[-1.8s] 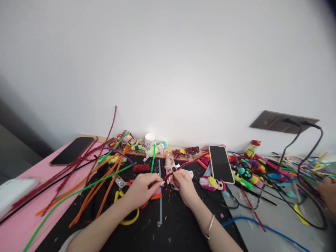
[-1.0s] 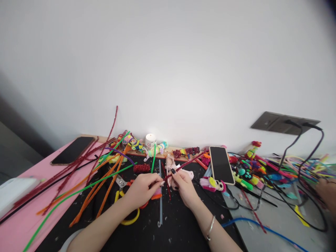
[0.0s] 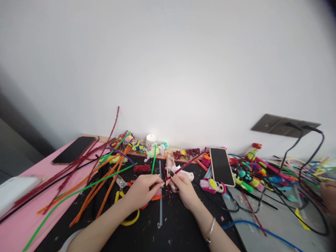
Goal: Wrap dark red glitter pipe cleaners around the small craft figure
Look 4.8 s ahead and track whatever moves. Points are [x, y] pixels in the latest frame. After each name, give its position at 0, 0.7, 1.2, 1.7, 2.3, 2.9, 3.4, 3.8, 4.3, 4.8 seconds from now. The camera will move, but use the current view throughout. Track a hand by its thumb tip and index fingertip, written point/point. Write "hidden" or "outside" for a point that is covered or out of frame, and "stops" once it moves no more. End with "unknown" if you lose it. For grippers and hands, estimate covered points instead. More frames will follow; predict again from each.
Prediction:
left hand: [161, 182]/[161, 190] [161, 182]/[162, 189] [162, 177]/[162, 180] [160, 176]/[163, 175] [157, 174]/[163, 175] [158, 177]/[164, 179] [159, 175]/[163, 173] [156, 173]/[163, 173] [157, 178]/[165, 178] [159, 175]/[165, 175]
right hand: [171, 172]/[168, 183] [171, 173]/[168, 185] [175, 169]/[173, 180] [177, 167]/[173, 176] [175, 170]/[171, 179] [174, 171]/[170, 182] [176, 170]/[172, 179] [175, 171]/[171, 180] [174, 172]/[170, 183] [176, 170]/[173, 179]

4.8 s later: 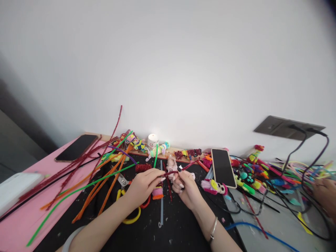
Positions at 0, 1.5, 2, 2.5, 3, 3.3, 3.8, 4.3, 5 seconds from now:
dark red glitter pipe cleaner: [185, 168] [185, 168] [186, 171] [187, 171] [187, 171] [187, 172] [189, 177] [192, 181] [201, 188]
left hand: [160, 175]/[166, 175] [163, 180]/[166, 181] [162, 176]/[166, 176] [161, 174]/[164, 179] [165, 177]/[163, 182] [167, 183]/[163, 188] [167, 182]/[164, 189] [170, 183]/[168, 186] [168, 182]/[165, 185]
right hand: [178, 170]/[175, 179] [174, 173]/[173, 184] [177, 170]/[174, 179] [174, 170]/[173, 179] [175, 171]/[176, 179] [174, 173]/[177, 181] [174, 173]/[178, 187] [174, 171]/[176, 187] [171, 173]/[175, 189]

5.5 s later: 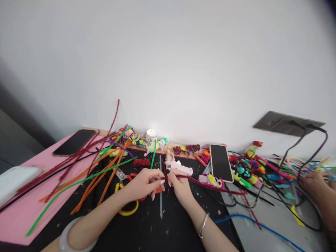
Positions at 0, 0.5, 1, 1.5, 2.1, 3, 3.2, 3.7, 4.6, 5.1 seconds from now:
dark red glitter pipe cleaner: [198, 182] [198, 180] [198, 179] [198, 178] [198, 179] [198, 179] [191, 176] [194, 173] [187, 155] [185, 153]
left hand: [165, 181]/[164, 186] [166, 185]/[164, 189] [165, 186]/[163, 190] [164, 172]/[165, 175] [157, 164]/[160, 167] [157, 165]/[158, 164] [158, 166]/[161, 164] [162, 172]/[161, 170] [163, 178]/[162, 174] [164, 181]/[160, 183]
right hand: [167, 172]/[172, 185] [166, 175]/[172, 187] [165, 176]/[171, 187] [171, 166]/[173, 179] [172, 165]/[174, 178] [172, 166]/[173, 178] [170, 169]/[172, 178] [167, 173]/[170, 180] [169, 168]/[172, 178] [169, 168]/[174, 180]

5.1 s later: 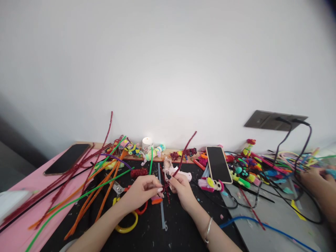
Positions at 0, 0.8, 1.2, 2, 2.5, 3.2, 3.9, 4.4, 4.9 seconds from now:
dark red glitter pipe cleaner: [182, 158] [158, 140] [156, 140] [158, 140] stops
left hand: [163, 189]/[159, 192] [154, 170]/[150, 169] stops
right hand: [167, 176]/[173, 187] [178, 178]/[175, 164] [178, 178]/[174, 166] [172, 176]/[175, 175] stops

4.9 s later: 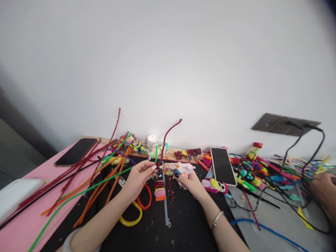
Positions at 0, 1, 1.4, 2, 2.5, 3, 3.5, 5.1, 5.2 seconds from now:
right hand: [175, 175]/[178, 175] [176, 174]/[179, 175] [175, 175]/[178, 175] [176, 174]/[179, 177] [176, 175]/[178, 176] [177, 174]/[179, 176] [176, 175]/[179, 176] [181, 173]/[178, 163] [182, 175]/[178, 162]

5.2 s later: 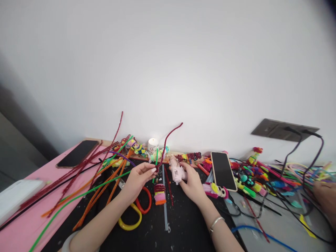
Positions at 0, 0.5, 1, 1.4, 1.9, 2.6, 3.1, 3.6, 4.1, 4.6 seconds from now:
dark red glitter pipe cleaner: [165, 141] [181, 158] [181, 155] [189, 166] [198, 172] [199, 201] [189, 211] [189, 211] [186, 212] [184, 213]
left hand: [157, 170]/[154, 168] [165, 186]/[166, 188] [164, 188]/[165, 190] [164, 186]/[163, 185] [163, 178]/[159, 175] stops
right hand: [182, 179]/[178, 165] [175, 177]/[176, 180] [173, 178]/[176, 182] [173, 178]/[178, 179] [172, 180]/[174, 184] [170, 185]/[168, 192] [169, 186]/[166, 192] [169, 187]/[166, 193] [168, 188]/[165, 193] [168, 188]/[164, 194]

